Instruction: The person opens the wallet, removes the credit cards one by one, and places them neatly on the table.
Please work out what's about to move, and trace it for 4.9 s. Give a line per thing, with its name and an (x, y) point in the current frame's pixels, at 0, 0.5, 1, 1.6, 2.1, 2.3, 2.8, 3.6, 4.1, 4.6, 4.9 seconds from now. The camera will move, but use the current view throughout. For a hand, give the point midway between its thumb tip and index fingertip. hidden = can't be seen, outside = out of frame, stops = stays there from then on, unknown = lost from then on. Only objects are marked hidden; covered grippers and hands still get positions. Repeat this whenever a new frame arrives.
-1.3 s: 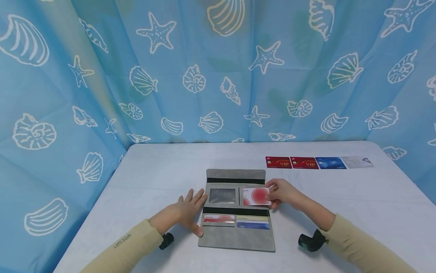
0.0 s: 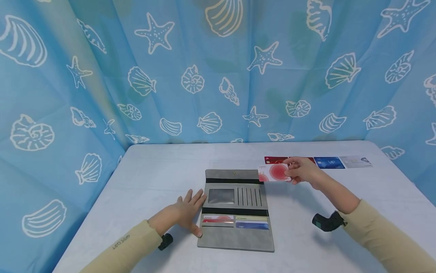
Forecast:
white card with red circle: (275, 173) (281, 164) (283, 168) (281, 175) stops
right hand: (284, 166) (292, 157) (293, 162) (291, 168) (291, 171) (290, 171) (291, 174) (290, 175) (288, 179) (275, 197) (270, 207)

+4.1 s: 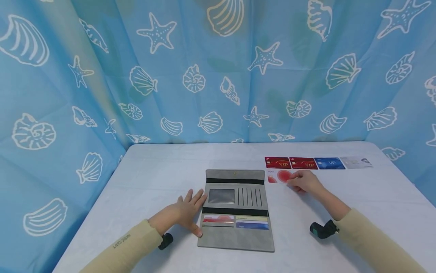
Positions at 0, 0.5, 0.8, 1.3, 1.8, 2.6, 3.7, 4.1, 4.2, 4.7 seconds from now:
right hand: (289, 179) (276, 197) (270, 207) (265, 223) (265, 223) (265, 221) (266, 223) (266, 222) (267, 222) (266, 215)

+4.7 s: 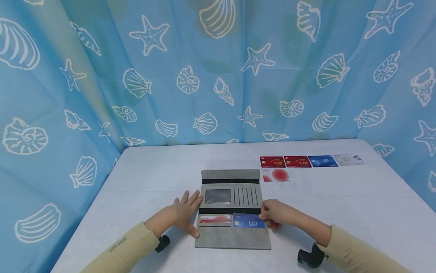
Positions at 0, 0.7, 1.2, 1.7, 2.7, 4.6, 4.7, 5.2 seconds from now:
blue VIP card: (249, 221) (248, 218) (250, 213) (256, 201) (277, 178) (304, 173) stops
right hand: (262, 214) (260, 208) (261, 201) (267, 191) (289, 168) (315, 164) (315, 164) (312, 168)

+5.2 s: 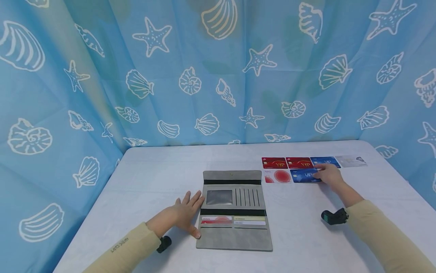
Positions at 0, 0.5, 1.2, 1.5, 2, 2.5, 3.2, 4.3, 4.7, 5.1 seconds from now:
right hand: (314, 169) (311, 172) (310, 174) (311, 173) (317, 170) (308, 170) (280, 192) (263, 220) stops

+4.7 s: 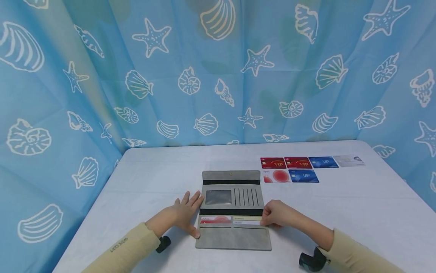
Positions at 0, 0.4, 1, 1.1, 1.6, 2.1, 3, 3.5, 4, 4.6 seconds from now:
white VIP card: (248, 223) (248, 223) (249, 220) (249, 219) (248, 217) (248, 217) (248, 215) (252, 207) (259, 202) (278, 193)
right hand: (263, 220) (263, 220) (263, 215) (263, 214) (262, 209) (261, 208) (261, 208) (264, 199) (271, 192) (289, 183)

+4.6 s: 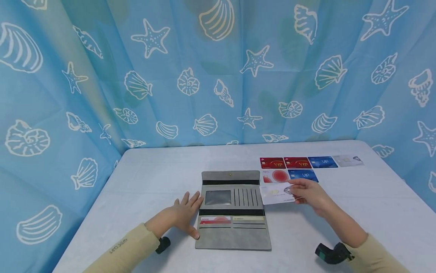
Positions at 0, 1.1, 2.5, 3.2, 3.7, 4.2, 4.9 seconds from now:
white VIP card: (277, 193) (309, 176) (335, 170) (332, 175) stops
right hand: (288, 183) (319, 166) (347, 167) (345, 172) (340, 175) stops

